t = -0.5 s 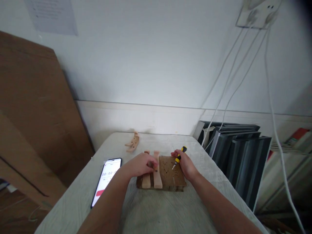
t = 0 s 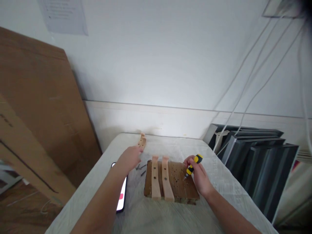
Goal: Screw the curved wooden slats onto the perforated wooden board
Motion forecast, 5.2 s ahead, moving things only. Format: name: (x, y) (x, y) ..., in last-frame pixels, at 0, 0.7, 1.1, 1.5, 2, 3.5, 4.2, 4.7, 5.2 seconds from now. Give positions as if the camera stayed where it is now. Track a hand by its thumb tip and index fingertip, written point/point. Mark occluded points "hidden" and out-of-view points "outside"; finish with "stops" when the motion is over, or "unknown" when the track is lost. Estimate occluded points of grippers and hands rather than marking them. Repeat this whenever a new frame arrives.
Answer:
yellow and black screwdriver: (192, 167) (196, 162) (188, 163) (185, 165) (185, 165) (190, 162) (184, 173) (199, 158) (186, 162)
curved wooden slat: (143, 143) (172, 145) (182, 174) (182, 180) (183, 181) (180, 180) stops
small metal screw: hidden hidden hidden hidden hidden hidden hidden (145, 149) (172, 165)
left hand: (138, 160)/(143, 153) (162, 157)/(166, 154) (181, 188)/(186, 183) (189, 212)/(193, 195) (179, 173)/(178, 182) (172, 169)/(172, 177) (138, 170)/(139, 167) (145, 152)/(145, 153) (174, 166)/(173, 171)
right hand: (189, 159)/(188, 166) (190, 155)/(191, 162) (181, 164)/(183, 170) (177, 169)/(180, 172) (178, 167)/(180, 170) (184, 162)/(188, 169) (180, 176)/(179, 171) (192, 157)/(195, 162) (185, 165)/(184, 161)

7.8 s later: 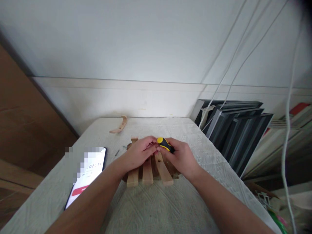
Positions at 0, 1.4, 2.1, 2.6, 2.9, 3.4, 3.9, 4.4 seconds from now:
yellow and black screwdriver: (166, 146) (163, 146) (170, 132) (169, 138) (166, 139) (164, 140) (162, 140) (165, 137)
left hand: (158, 146)/(159, 148) (156, 153)/(156, 156) (157, 152)/(155, 155) (156, 152)/(153, 157) (156, 152)/(154, 156) (157, 152)/(155, 155) (156, 152)/(155, 155) (156, 152)/(153, 157)
right hand: (158, 148)/(157, 144) (162, 148)/(157, 147) (164, 136)/(160, 135) (160, 144)/(159, 139) (159, 144)/(157, 142) (157, 144)/(156, 143) (156, 145)/(155, 144) (158, 141)/(157, 139)

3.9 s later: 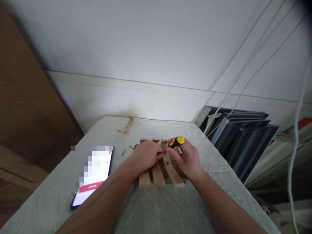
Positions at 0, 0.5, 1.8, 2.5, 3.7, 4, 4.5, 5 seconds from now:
yellow and black screwdriver: (175, 143) (176, 140) (175, 135) (179, 135) (178, 138) stops
right hand: (168, 147)/(166, 146) (169, 144)/(168, 141) (167, 140)/(171, 139) (170, 140)/(175, 137) (176, 141)/(172, 135) (174, 140)/(173, 135) (176, 139)/(175, 134) (176, 140)/(174, 137)

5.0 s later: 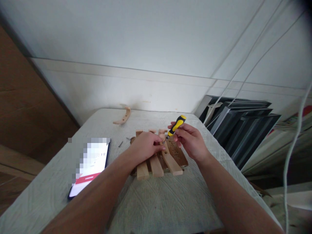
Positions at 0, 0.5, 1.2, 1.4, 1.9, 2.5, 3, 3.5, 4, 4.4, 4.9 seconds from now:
right hand: (173, 130)/(172, 128) (171, 130)/(175, 129) (173, 129)/(170, 129) (168, 132)/(172, 129) (169, 131)/(172, 126) (169, 133)/(169, 132) (170, 131)/(172, 134) (169, 131)/(171, 130) (167, 131)/(169, 126) (167, 130)/(171, 128) (170, 130)/(168, 126)

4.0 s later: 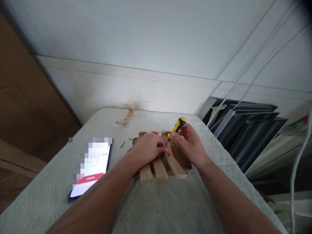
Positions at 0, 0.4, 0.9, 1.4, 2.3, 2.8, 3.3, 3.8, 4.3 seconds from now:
yellow and black screwdriver: (176, 128) (177, 129) (179, 129) (179, 130) (178, 130) (178, 129) (180, 132) stops
right hand: (172, 133)/(173, 128) (172, 132)/(175, 129) (175, 131)/(172, 127) (172, 132)/(173, 131) (172, 132)/(176, 132) (173, 131)/(174, 131) (169, 134)/(176, 133) (174, 133)/(175, 128) (173, 130)/(180, 133)

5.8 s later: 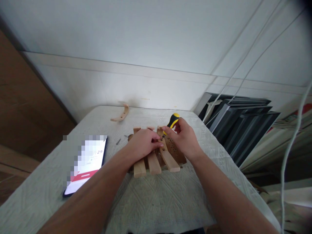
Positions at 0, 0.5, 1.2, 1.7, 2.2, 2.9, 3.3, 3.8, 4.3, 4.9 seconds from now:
yellow and black screwdriver: (170, 125) (169, 124) (169, 124) (169, 124) (170, 123) (174, 126) (185, 123) (181, 129) (174, 128) (169, 135)
small metal screw: (126, 136) (126, 136) (126, 136) (126, 136) (126, 136) (126, 136) (126, 136) (126, 136) (135, 136) (148, 136)
left hand: (163, 145)/(156, 149) (163, 145)/(157, 148) (164, 145)/(157, 148) (164, 145)/(158, 148) (163, 145)/(158, 148) (163, 144)/(158, 148) (163, 144)/(158, 148) (163, 138)/(156, 148) (120, 128)/(125, 129) (120, 133)/(122, 135)
right hand: (164, 127)/(172, 128) (164, 127)/(169, 126) (171, 126)/(167, 124) (169, 125)/(168, 126) (166, 126)/(169, 123) (169, 126)/(168, 124) (182, 116)/(181, 124) (182, 120)/(182, 126) (174, 128)/(172, 125) (161, 139)/(161, 134)

